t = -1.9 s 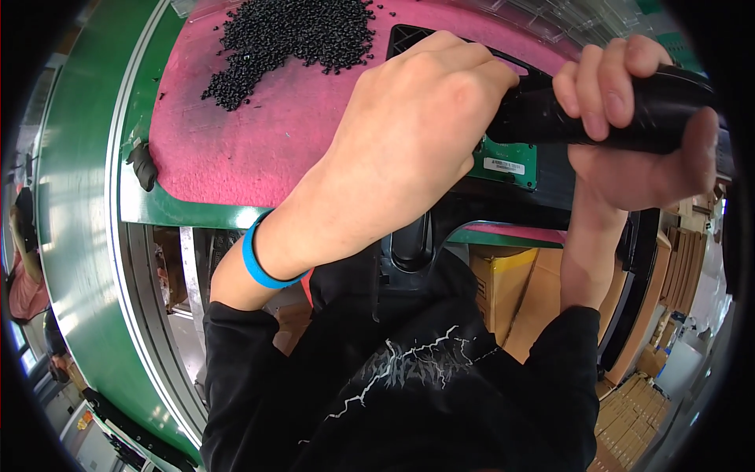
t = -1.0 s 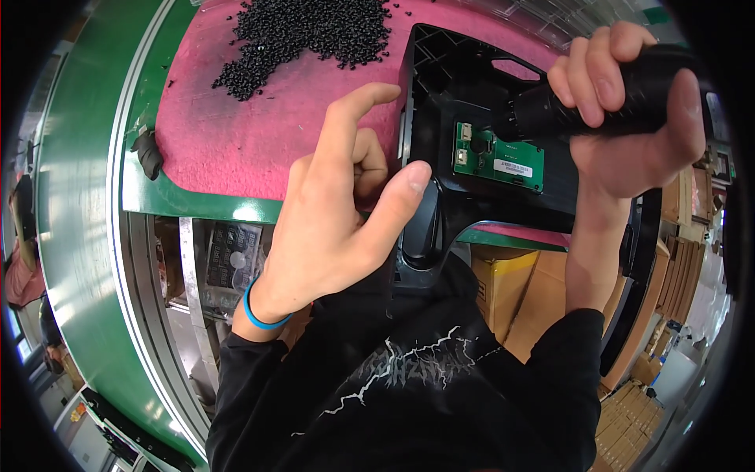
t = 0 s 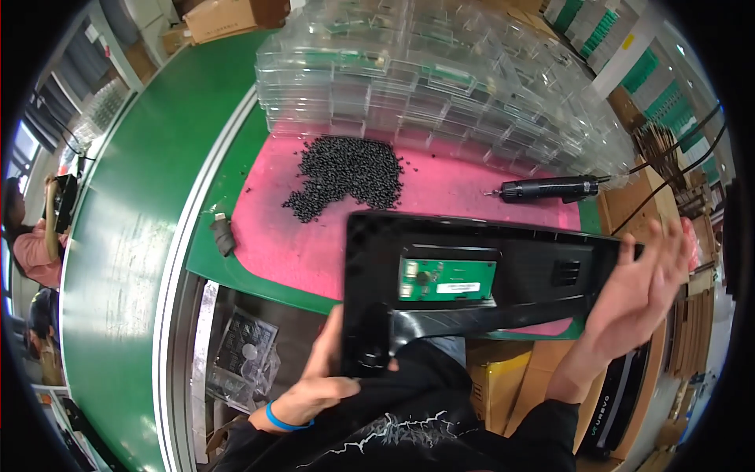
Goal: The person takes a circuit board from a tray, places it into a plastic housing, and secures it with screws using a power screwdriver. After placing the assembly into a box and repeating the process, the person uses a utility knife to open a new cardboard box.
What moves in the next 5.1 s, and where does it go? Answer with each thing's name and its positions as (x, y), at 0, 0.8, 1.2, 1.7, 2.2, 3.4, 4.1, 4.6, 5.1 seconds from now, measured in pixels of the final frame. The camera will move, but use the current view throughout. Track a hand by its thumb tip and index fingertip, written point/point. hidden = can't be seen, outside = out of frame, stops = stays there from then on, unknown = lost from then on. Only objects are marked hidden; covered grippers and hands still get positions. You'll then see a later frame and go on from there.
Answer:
black plastic housing: (484, 277) hidden hidden hidden (83, 351) stops
black plastic housing: (596, 407) (596, 407) (589, 390) (591, 382) (605, 394) (501, 254) stops
left hand: (359, 381)/(365, 299) (120, 209)/(137, 191) (146, 183)/(162, 164) (201, 222)/(203, 193) (406, 279)/(419, 274) (388, 295)/(393, 244) (389, 300)/(386, 262) stops
right hand: (661, 266)/(672, 223) (663, 235)/(678, 235) (557, 399)/(572, 403) (537, 418)/(544, 422) (598, 391)/(597, 394) (584, 76)/(581, 57) (557, 61)/(549, 53) (560, 67)/(556, 59) (569, 64)/(561, 42)

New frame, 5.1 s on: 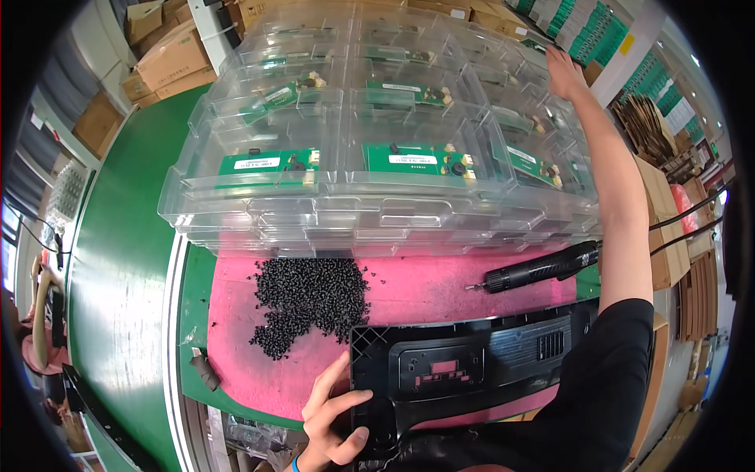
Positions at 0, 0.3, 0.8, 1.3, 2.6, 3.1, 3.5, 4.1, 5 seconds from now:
black power screwdriver: (540, 268) (540, 268) (540, 268) (540, 268) (551, 235) (593, 305) (560, 384) (547, 396) (539, 396)
green circuit board: (537, 47) (550, 29) (494, 416) (460, 391) (443, 400) stops
few small black screws: hidden hidden hidden hidden (317, 294) (429, 372) (457, 386) stops
left hand: (367, 429)/(364, 389) (377, 428)/(371, 394) (430, 423)/(424, 387) (417, 382)/(426, 377) (317, 293)/(320, 284) (415, 371)/(418, 362) (443, 388)/(449, 384) (442, 388)/(450, 386) (440, 384)/(445, 380)
right hand: (559, 76)/(547, 49) (584, 72)/(564, 27) (534, 419)/(528, 356) (506, 361)/(505, 362) (597, 245)/(600, 215) (690, 325)/(663, 293) (662, 407)/(631, 389) (639, 408)/(593, 380) (612, 405)/(567, 374)

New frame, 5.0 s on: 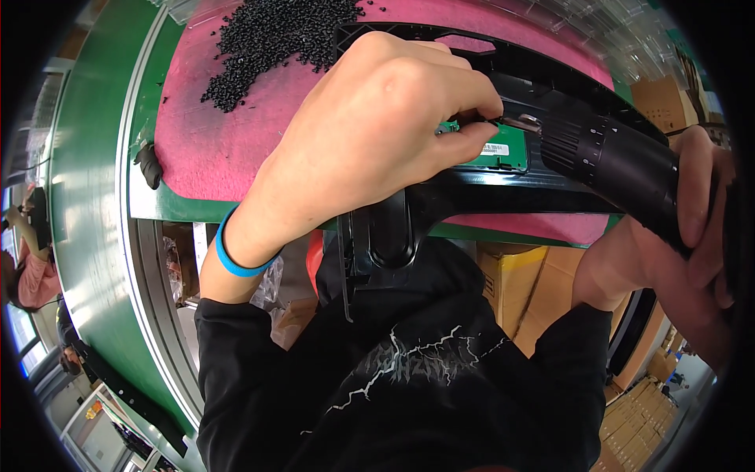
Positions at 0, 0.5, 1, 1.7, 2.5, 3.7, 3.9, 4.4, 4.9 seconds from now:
black power screwdriver: (625, 168) (627, 130) (589, 81) (617, 148) hidden (622, 185) (609, 172) (569, 137) (604, 123)
few small black screws: (493, 120) hidden hidden (491, 130) hidden (502, 147) hidden hidden hidden
left hand: (472, 122)/(483, 106) (466, 108)/(475, 93) (460, 112)/(469, 97) (463, 131)/(471, 114) (476, 114)/(488, 106) (479, 148)/(482, 131) (477, 132)/(482, 120) (485, 71)/(469, 66) (477, 43)/(452, 57)

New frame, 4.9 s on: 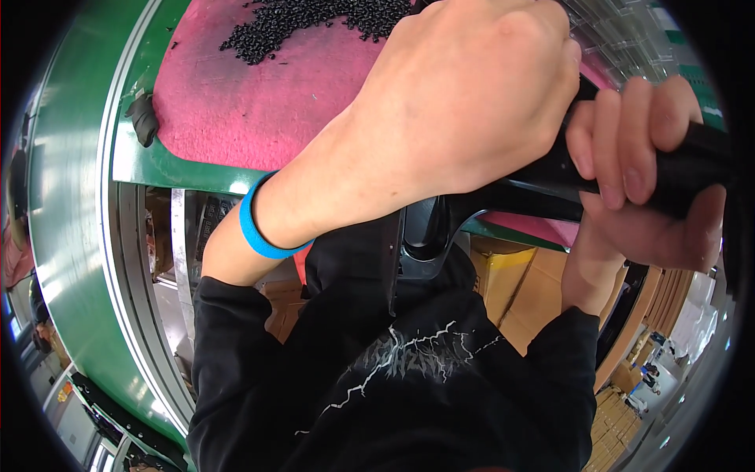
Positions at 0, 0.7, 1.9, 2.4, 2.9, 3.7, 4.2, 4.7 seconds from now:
black power screwdriver: (661, 159) (651, 182) (631, 123) (614, 94) stops
black plastic housing: (519, 191) (519, 191) (519, 191) (554, 168) hidden (30, 226) hidden hidden
green circuit board: (524, 143) (524, 143) (524, 143) (509, 162) hidden hidden hidden hidden
left hand: (560, 58)/(530, 61) (530, 141)/(537, 128) (399, 163)/(377, 74) (390, 304)/(400, 175) (79, 364)/(45, 293) (48, 209)/(56, 180) (89, 145)/(96, 111) (403, 130)/(426, 123)

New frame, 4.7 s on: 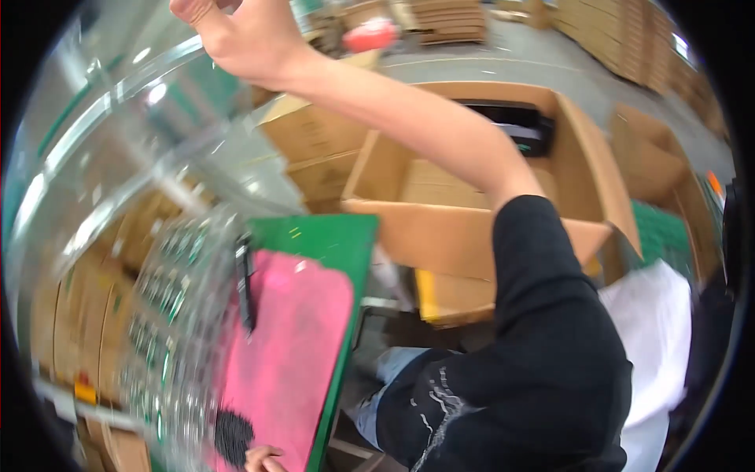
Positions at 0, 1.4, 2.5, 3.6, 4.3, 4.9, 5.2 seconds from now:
black plastic housing: (495, 127) (495, 127) (478, 133) (416, 215) (280, 357) (294, 366) (294, 366)
green circuit board: (176, 306) (176, 306) (176, 306) (176, 306) (176, 306) (220, 354) (244, 354)
clear plastic tray: (106, 142) (641, 128) (641, 128) hidden hidden hidden hidden
left hand: (265, 455)/(264, 448) (414, 347)/(419, 344) (409, 363)/(412, 360) (311, 371)/(306, 355) (288, 442)/(269, 436) (241, 414)/(206, 400) (252, 401)/(233, 384)
right hand: (173, 15)/(208, 4) (553, 103)/(555, 98) (524, 156)/(519, 124) (467, 172)/(468, 154) (186, 304)/(176, 297) (223, 362)/(195, 350) (254, 355)/(230, 343)

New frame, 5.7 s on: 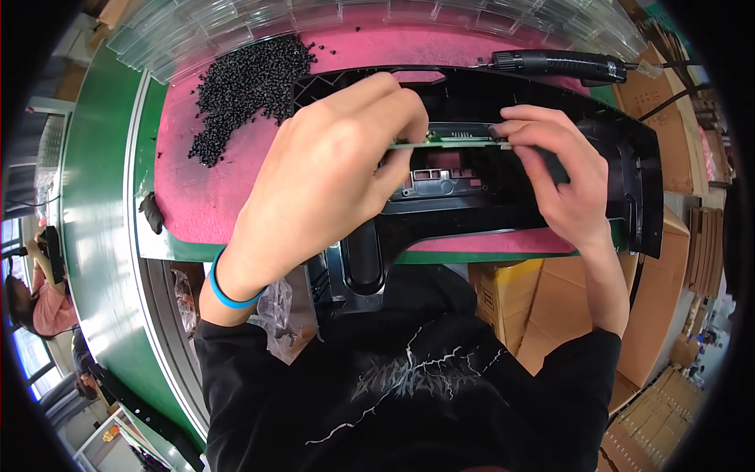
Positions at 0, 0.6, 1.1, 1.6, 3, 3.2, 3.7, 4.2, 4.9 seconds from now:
black power screwdriver: (557, 66) (557, 66) (557, 66) (563, 42) (579, 200) (593, 197) (573, 197) (582, 203) (610, 140)
green circuit board: (454, 142) (446, 166) stops
few small black screws: hidden hidden hidden (270, 83) (441, 156) (463, 153) (452, 162) (448, 166) hidden
left hand: (390, 150)/(405, 133) (390, 201)/(388, 169) (272, 91)/(276, 66) (268, 84)/(267, 79) (434, 163)/(441, 146) (430, 154)/(441, 136) (430, 171)/(430, 153) (427, 173)/(430, 155) (414, 152)/(429, 143)
right hand: (519, 146)/(515, 128) (502, 189)/(498, 169) (641, 98)/(640, 85) (629, 42)/(638, 25) unknown

